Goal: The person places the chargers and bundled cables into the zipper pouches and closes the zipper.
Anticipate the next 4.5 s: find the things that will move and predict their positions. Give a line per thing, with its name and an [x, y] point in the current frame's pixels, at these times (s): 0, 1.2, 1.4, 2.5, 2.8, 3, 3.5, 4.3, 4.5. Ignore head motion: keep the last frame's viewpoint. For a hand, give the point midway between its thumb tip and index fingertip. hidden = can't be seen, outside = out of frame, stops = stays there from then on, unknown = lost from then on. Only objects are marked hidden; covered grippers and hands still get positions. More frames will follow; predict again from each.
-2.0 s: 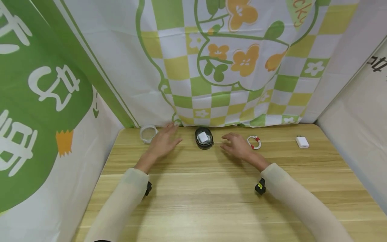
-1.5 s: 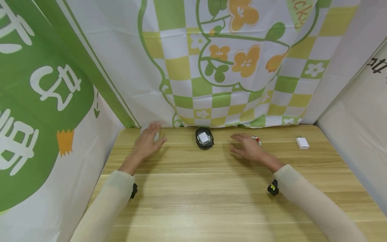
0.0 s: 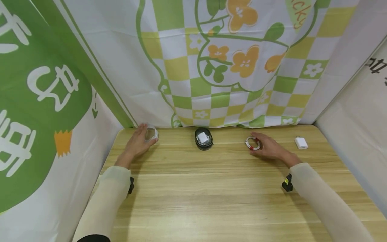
clear zipper pouch with white rim: [149, 134] [151, 135] [152, 136] [167, 145] [171, 147] [173, 148] [182, 152] stops
coiled white cable with red ties: [253, 143] [252, 143] [252, 143] [251, 142] [249, 142] [248, 142] [245, 144] [238, 144] [237, 144]
left hand: [148, 131] [149, 133] [150, 134] [164, 144] [168, 146] [171, 148] [179, 151] [182, 148] [181, 148]
right hand: [244, 142] [243, 143] [243, 143] [243, 143] [241, 143] [240, 143] [238, 143] [231, 144] [230, 144]

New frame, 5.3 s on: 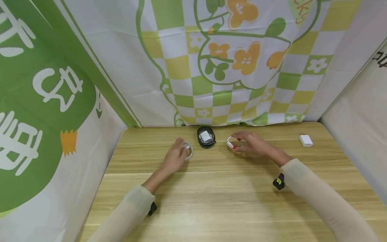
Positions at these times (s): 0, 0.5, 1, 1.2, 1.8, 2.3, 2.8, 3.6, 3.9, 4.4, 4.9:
coiled white cable with red ties: [233, 143] [228, 142] [221, 141] [218, 141] [208, 144] [202, 145] [198, 145] [193, 145] [192, 144] stops
right hand: [227, 142] [223, 142] [216, 141] [213, 142] [203, 144] [196, 145] [192, 145] [186, 145] [185, 145] [183, 146] [182, 146]

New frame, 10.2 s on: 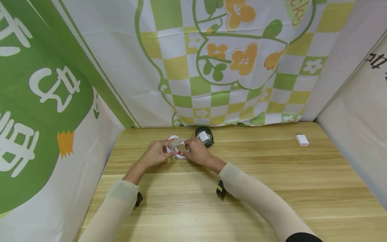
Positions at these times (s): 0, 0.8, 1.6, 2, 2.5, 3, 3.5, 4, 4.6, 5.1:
right hand: [179, 150] [183, 145] [194, 143] [199, 142] [208, 142] [218, 143] [230, 143] [239, 142] [249, 140] [257, 141]

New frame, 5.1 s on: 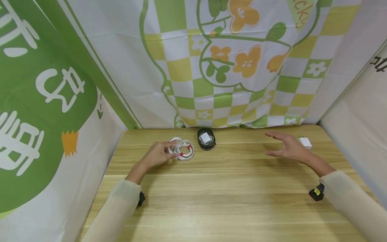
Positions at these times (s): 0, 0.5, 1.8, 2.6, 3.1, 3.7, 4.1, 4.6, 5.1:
right hand: [259, 143] [266, 145] [282, 141] [289, 141] [290, 142] stops

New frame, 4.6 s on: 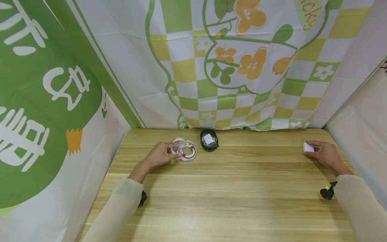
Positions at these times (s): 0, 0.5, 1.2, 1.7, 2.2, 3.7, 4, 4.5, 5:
white wall charger: [308, 147] [308, 148] [300, 146] [292, 145] [285, 144] [264, 143] [260, 143] [256, 142] [249, 142]
right hand: [296, 147] [295, 149] [289, 148] [282, 146] [276, 145] [256, 143] [252, 143] [247, 142] [240, 142]

